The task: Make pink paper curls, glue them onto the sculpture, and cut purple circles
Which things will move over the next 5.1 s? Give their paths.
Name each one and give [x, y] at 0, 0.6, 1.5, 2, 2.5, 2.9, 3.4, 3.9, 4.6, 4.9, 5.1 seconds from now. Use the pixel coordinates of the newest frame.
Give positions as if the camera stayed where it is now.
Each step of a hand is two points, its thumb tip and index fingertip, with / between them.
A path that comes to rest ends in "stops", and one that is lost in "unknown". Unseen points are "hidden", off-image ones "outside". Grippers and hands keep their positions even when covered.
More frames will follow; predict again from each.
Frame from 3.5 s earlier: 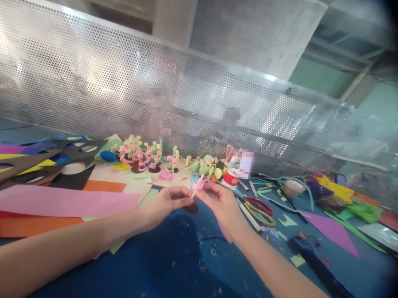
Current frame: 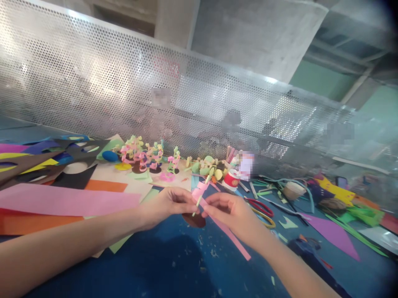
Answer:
green stick sculpture with brown base: [198, 202] [197, 199] [190, 194] stops
pink paper strip: [223, 226] [210, 209] [206, 204] [206, 206] [204, 204] [199, 201] [201, 206] stops
dark blue hot glue gun: [307, 252] [307, 252] [307, 252] [311, 254] [298, 219] [229, 207] [221, 201] [223, 201] stops
left hand: [199, 210]/[201, 210] [198, 206]/[198, 206] [191, 201]/[189, 201] [192, 203]/[189, 204] [190, 201]/[189, 202] [191, 202]/[190, 204] stops

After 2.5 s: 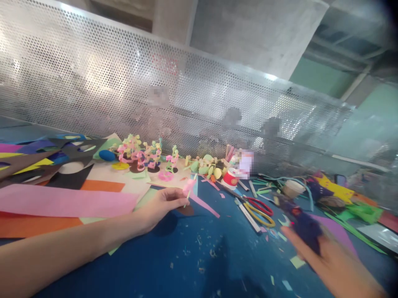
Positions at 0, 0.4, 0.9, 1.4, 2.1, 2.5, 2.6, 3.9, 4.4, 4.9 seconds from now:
pink paper strip: [202, 204] [197, 201] [200, 206] [200, 204] [200, 206] [200, 206] [200, 206] [201, 206] [202, 205] [197, 192]
dark blue hot glue gun: [303, 225] [227, 210] [218, 205] [219, 204] [222, 205] [221, 204] [223, 205] [306, 231] [306, 254] [306, 254]
right hand: [292, 237]/[292, 242] [220, 219]/[220, 236] [215, 213]/[219, 234] [215, 212]/[221, 234] [215, 212]/[224, 237] [215, 210]/[223, 236] [215, 211]/[223, 235] [294, 235]/[294, 245] [211, 197]/[204, 192] [199, 196]/[197, 197]

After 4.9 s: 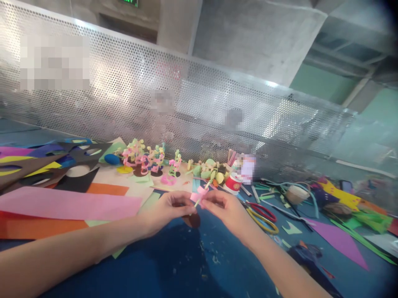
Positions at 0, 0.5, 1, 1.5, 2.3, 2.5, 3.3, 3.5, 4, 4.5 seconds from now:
green stick sculpture with brown base: [197, 202] [197, 203] [197, 203] [195, 200] [183, 216] [197, 220] [196, 209] [194, 204] [193, 203] [193, 201]
pink paper strip: [200, 196] [200, 197] [201, 196] [212, 217] [190, 214] [200, 203] [211, 207] [209, 208] [209, 208] [200, 206]
left hand: [198, 210]/[198, 206] [197, 210]/[195, 212] [196, 211]/[195, 207] [194, 206]/[193, 207] [193, 230]/[196, 220] [199, 232]/[201, 207] [196, 216]/[194, 203] [197, 214]/[195, 212] [196, 212]/[199, 209] [195, 211]/[198, 207]
right hand: [202, 201]/[200, 201] [201, 203]/[200, 202] [199, 202]/[201, 203] [224, 214]/[211, 203] [190, 234]/[191, 237] [195, 216]/[193, 213] [201, 207]/[199, 206] stops

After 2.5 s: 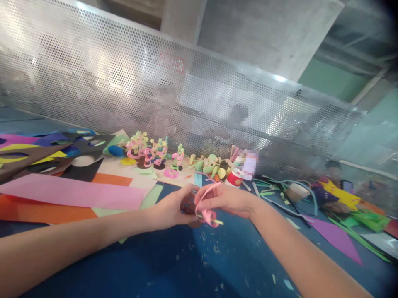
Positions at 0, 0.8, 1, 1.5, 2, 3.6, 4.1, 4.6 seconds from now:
green stick sculpture with brown base: [200, 211] [200, 201] [198, 197] [197, 196] stops
pink paper strip: [204, 195] [214, 200] [213, 201] [212, 200] [204, 199] [207, 201] [206, 201] [199, 198]
dark blue hot glue gun: [311, 252] [311, 252] [311, 252] [311, 252] [311, 252] [311, 259] [255, 214] [230, 205]
left hand: [202, 222]/[204, 199] [199, 208]/[197, 196] [201, 206]/[198, 204] [199, 204]/[202, 201] [198, 203]/[201, 199] stops
right hand: [199, 207]/[197, 205] [205, 199]/[203, 199] [205, 201]/[202, 199] [205, 200]/[202, 198] [204, 198]/[203, 199] [310, 263]/[312, 267] [248, 228]/[245, 244] [224, 216]/[231, 242]

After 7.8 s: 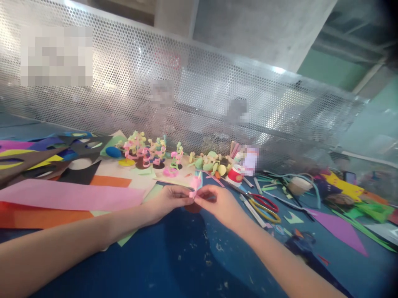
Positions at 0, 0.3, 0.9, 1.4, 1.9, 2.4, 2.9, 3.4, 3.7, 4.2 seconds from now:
green stick sculpture with brown base: [194, 193] [195, 192] [198, 187] [201, 196] [188, 205] [205, 212] [200, 200] [198, 208] [196, 210] [198, 205]
pink paper strip: [195, 195] [207, 211] [206, 200] [195, 222] [199, 217] [202, 211] [191, 209] [189, 209] [185, 212] [188, 203]
left hand: [193, 201]/[194, 197] [193, 201]/[194, 197] [194, 200]/[198, 194] [194, 208]/[199, 203] [192, 214]/[195, 203] [195, 210]/[194, 195] [195, 202]/[192, 192] [193, 209]/[196, 196] stops
right hand: [197, 199]/[196, 198] [195, 197]/[195, 198] [212, 196]/[210, 192] [205, 214]/[202, 219] [198, 214]/[198, 219] [197, 205]/[195, 204] [202, 196]/[200, 195] [192, 198]/[185, 194] [185, 204]/[179, 200] [190, 197]/[188, 197]

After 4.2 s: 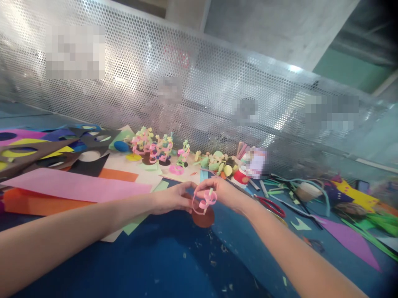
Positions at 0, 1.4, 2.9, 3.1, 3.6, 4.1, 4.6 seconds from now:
green stick sculpture with brown base: [205, 204] [203, 198] [201, 190] stops
pink paper strip: [195, 201] [206, 203] [206, 196] [207, 196] [206, 196] [202, 194] [200, 193]
dark blue hot glue gun: [314, 246] [314, 246] [322, 262] [336, 256] [272, 219] [249, 207] [247, 206]
left hand: [200, 207]/[201, 194] [199, 203]/[201, 204] [203, 198]/[209, 197] [202, 198]/[208, 197] [201, 198]/[207, 197] [199, 199]/[204, 194] [200, 199]/[204, 195]
right hand: [197, 196]/[195, 195] [205, 205]/[207, 203] [322, 272]/[320, 265] [330, 267]/[322, 260] [253, 224]/[241, 233] [235, 213]/[232, 231] [231, 212]/[231, 229]

